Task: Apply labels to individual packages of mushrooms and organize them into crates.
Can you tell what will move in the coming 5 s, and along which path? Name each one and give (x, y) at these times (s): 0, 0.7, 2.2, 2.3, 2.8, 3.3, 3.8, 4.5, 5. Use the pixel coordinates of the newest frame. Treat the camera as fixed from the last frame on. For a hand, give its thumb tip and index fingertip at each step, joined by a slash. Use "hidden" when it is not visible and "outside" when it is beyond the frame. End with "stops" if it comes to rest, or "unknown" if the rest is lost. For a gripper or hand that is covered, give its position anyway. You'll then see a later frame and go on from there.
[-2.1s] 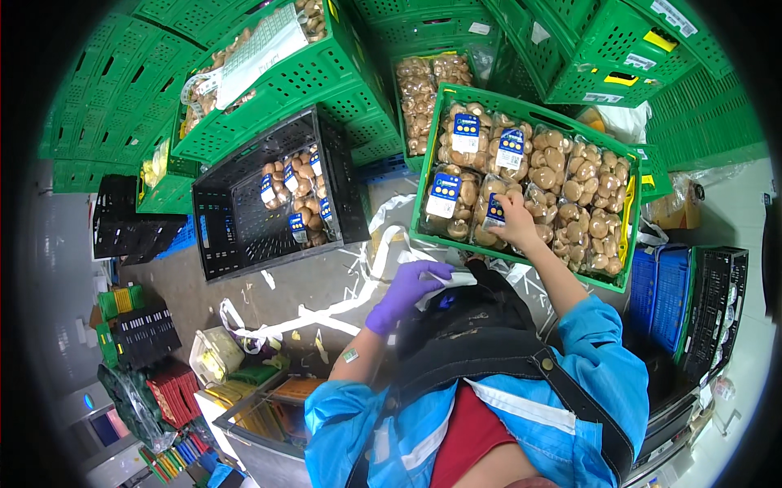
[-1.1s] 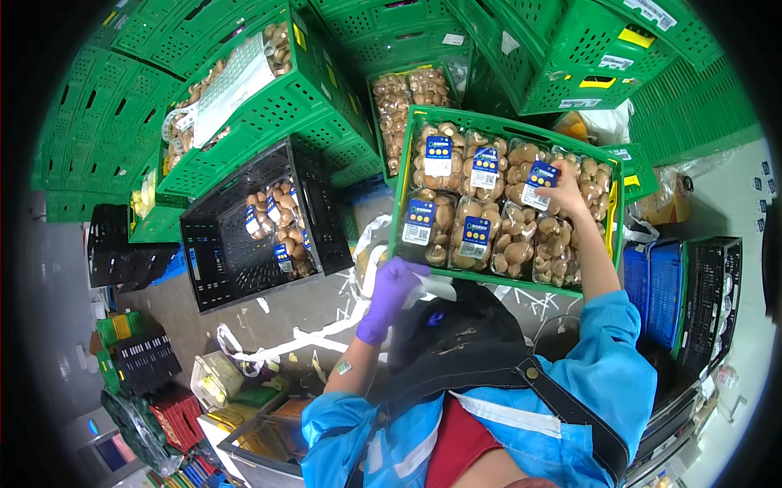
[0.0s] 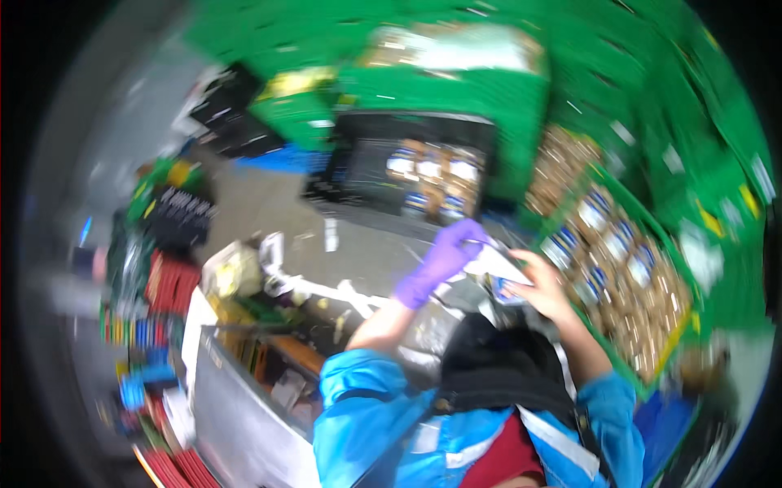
strip of blue labels: (491, 265) (532, 302) (570, 311) (572, 313) (553, 335) (542, 324) (581, 319) (582, 320) (587, 344)
blue product label: (507, 290) (552, 272) (660, 294) stops
blue product label: hidden hidden (583, 327) (583, 327) (627, 309) (608, 310) stops
left hand: (481, 248)/(485, 241) (537, 255)/(540, 250) (576, 309)/(570, 311) (576, 308)/(570, 310) (526, 322)/(541, 311) (538, 324)/(534, 323) (580, 311)/(583, 306) (577, 317)/(574, 310) (595, 333)/(597, 327)
right hand: (510, 294)/(512, 256) (552, 268)/(554, 260) (609, 327)/(614, 302) (591, 339)/(594, 311) (625, 314)/(632, 304) (603, 319)/(628, 296) (590, 337)/(596, 304) (599, 341)/(603, 328) (610, 343)/(610, 340)

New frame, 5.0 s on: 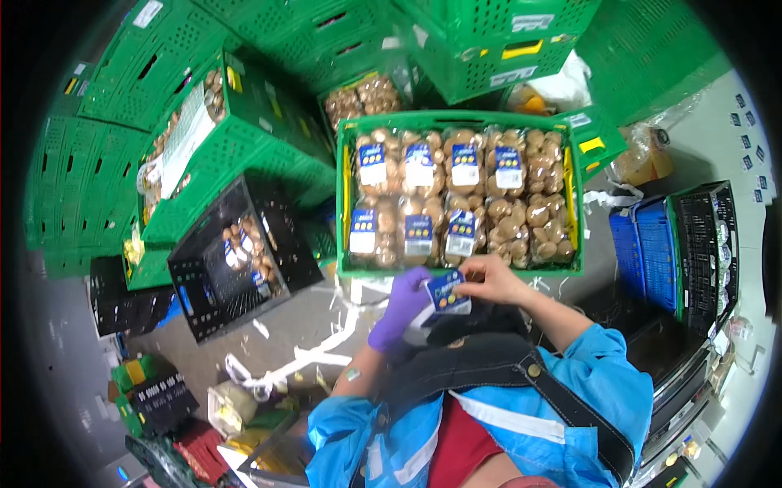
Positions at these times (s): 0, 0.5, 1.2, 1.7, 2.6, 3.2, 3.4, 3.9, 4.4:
strip of blue labels: (437, 305) (432, 287) (433, 293) (402, 288) (234, 469) (370, 344) (443, 299) (463, 288) (470, 276)
blue product label: (446, 290) (541, 202) (504, 232) hidden hidden (505, 229) stops
blue product label: hidden hidden hidden hidden hidden (376, 341) (452, 295) (552, 162) (538, 164)
left hand: (438, 289)/(436, 282) (414, 296)/(418, 283) (425, 303)/(430, 292) (402, 289)/(403, 279) outside (362, 330)/(365, 321) (443, 287)/(443, 276) (452, 285)/(451, 278) (464, 281)/(463, 271)
right hand: (457, 289)/(459, 283) (548, 210)/(551, 194) (510, 229)/(518, 199) (451, 277)/(436, 248) (308, 324)/(303, 317) (374, 336)/(371, 324) (469, 285)/(469, 280) (555, 163)/(557, 138) (542, 166)/(545, 145)

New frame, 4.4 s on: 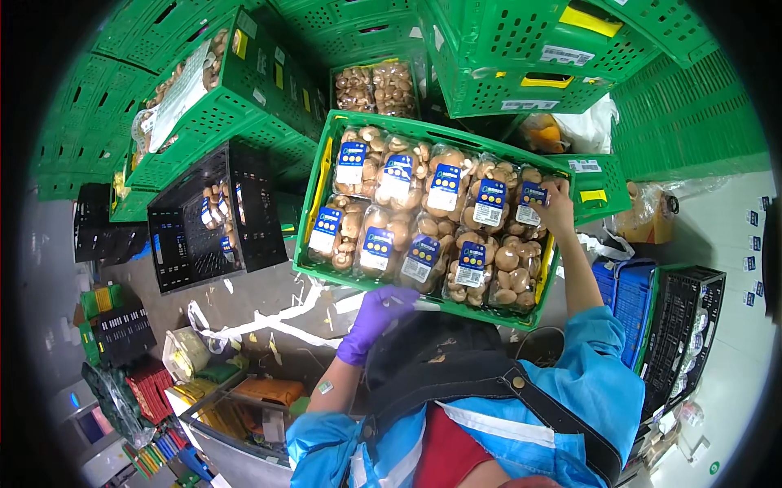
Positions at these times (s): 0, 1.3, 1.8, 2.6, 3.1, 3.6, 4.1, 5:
strip of blue labels: (418, 305) (419, 327) (403, 306) (303, 312) (244, 302) (289, 287) (293, 273) (293, 273)
blue product label: hidden (428, 325) (516, 274) (512, 276) (512, 276) (512, 276) (512, 276) hidden
left hand: (410, 308)/(413, 297) (421, 316)/(416, 311) (391, 305)/(376, 309) (304, 304)/(303, 305) (252, 294)/(251, 278) (302, 280)/(304, 285) (303, 261)/(297, 243) (367, 237)/(337, 212)
right hand: (534, 206)/(545, 186) (449, 316)/(451, 312) (518, 276)/(528, 254) (328, 311)/(319, 280) (257, 289)/(265, 289) (311, 280)/(314, 266) (340, 256)/(344, 236) (366, 140)/(392, 130)

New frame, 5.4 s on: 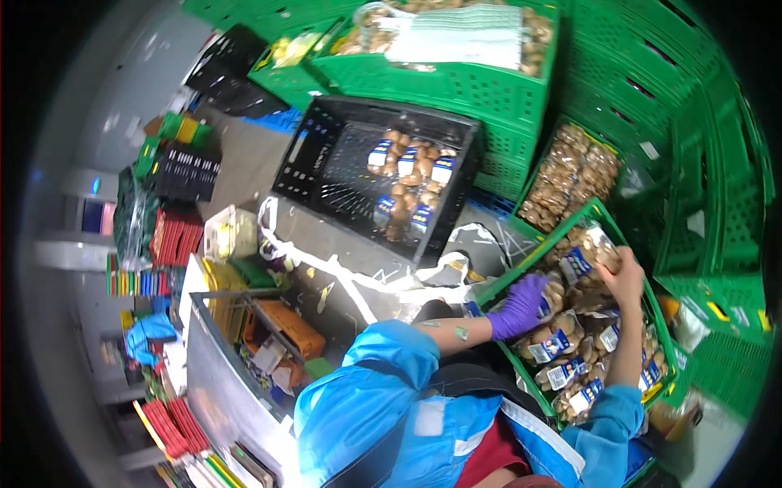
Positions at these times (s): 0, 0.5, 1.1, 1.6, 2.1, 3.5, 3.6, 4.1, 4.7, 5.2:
clear pack of mushrooms: (540, 296) (369, 177) (366, 201) stops
clear pack of mushrooms: (584, 254) (585, 171) (344, 128) (354, 144) (353, 146) (339, 141) stops
clear pack of mushrooms: (594, 293) (585, 231) (360, 142) (360, 148) (373, 147) (363, 149) stops
clear pack of mushrooms: (551, 340) (551, 340) hidden hidden hidden (550, 333) (552, 337) (468, 191) (345, 190) (343, 208)
clear pack of mushrooms: hidden hidden hidden hidden hidden (618, 318) (616, 316) (609, 325) (568, 285) (539, 182)
left hand: (550, 316)/(546, 281) (389, 180)/(365, 151) (374, 199)/(376, 183) (355, 160)/(355, 164) (346, 159)/(344, 162) (556, 338)/(553, 315) (557, 342)/(555, 318) (458, 197)/(456, 177) (347, 184)/(350, 181) (353, 194)/(355, 201)
right hand: (604, 265)/(620, 254) (634, 187)/(655, 174) (348, 121)/(362, 112) (352, 145)/(355, 124) (365, 169)/(360, 147) (635, 303)/(649, 303) (635, 307)/(650, 306) (625, 317)/(639, 315) (596, 295)/(630, 280) (559, 210)/(590, 186)

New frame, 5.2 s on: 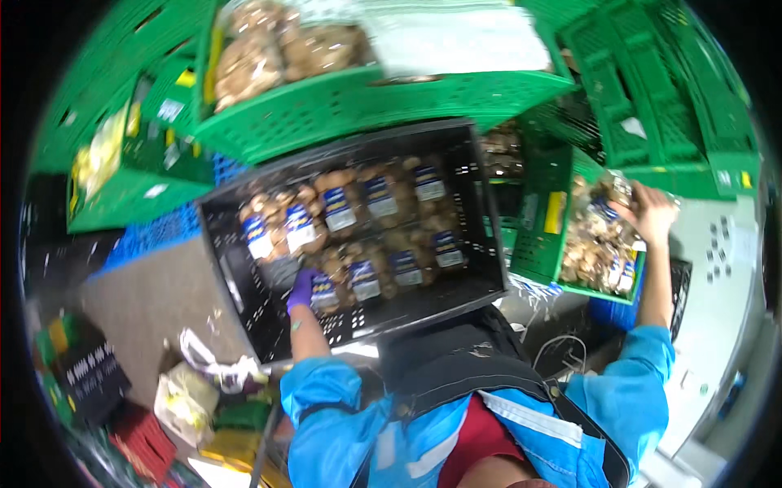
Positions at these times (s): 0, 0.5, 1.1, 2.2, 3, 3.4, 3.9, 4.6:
clear pack of mushrooms: hidden hidden (422, 220) (291, 269) (292, 275) stops
clear pack of mushrooms: (617, 199) (662, 246) (567, 206) (497, 218) (622, 233) stops
left hand: (324, 261)/(329, 266) (542, 254)/(537, 204) (451, 248)/(462, 219) (307, 242)/(292, 228) (559, 276)/(562, 258) (510, 309)/(505, 300) (547, 299)/(544, 274) (457, 314)/(454, 302)
right hand: (627, 211)/(646, 191) (668, 257)/(691, 248) (609, 225)/(637, 184) (523, 219)/(536, 192) (636, 223)/(639, 218) (627, 217)/(632, 207) (584, 285)/(580, 275) (642, 435)/(632, 450)

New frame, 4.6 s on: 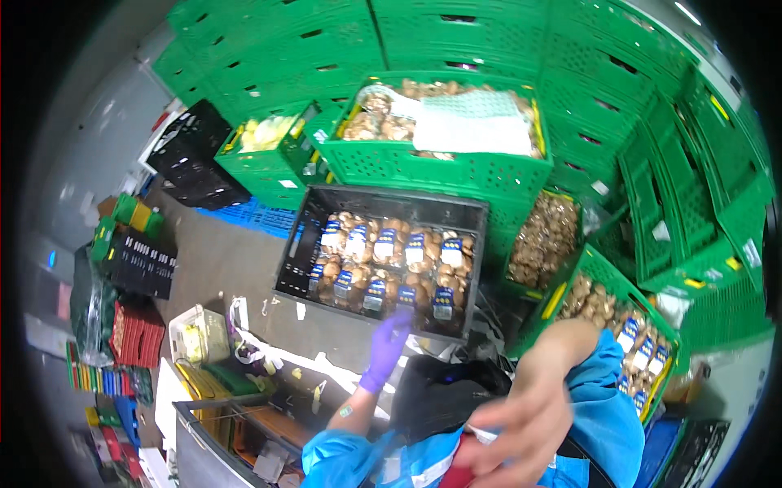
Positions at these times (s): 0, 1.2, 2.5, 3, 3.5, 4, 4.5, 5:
white sheet of small green stickers: (472, 124) (424, 218) (359, 247) (372, 281) (373, 292) (361, 298) (305, 289) (259, 279)
left hand: (407, 329)/(408, 317) (361, 238)/(369, 224) (306, 262)/(307, 250) (339, 268)/(342, 253) (338, 261)/(339, 261) (334, 261)/(337, 259) (289, 272)/(289, 273) (254, 309)/(258, 308)
right hand: (511, 457)/(479, 464) (431, 338)/(423, 328) (396, 266)/(398, 261) (388, 263)/(388, 260) (386, 262)/(391, 258) (341, 253)/(355, 249) (304, 238)/(313, 236) (334, 229)/(340, 229)

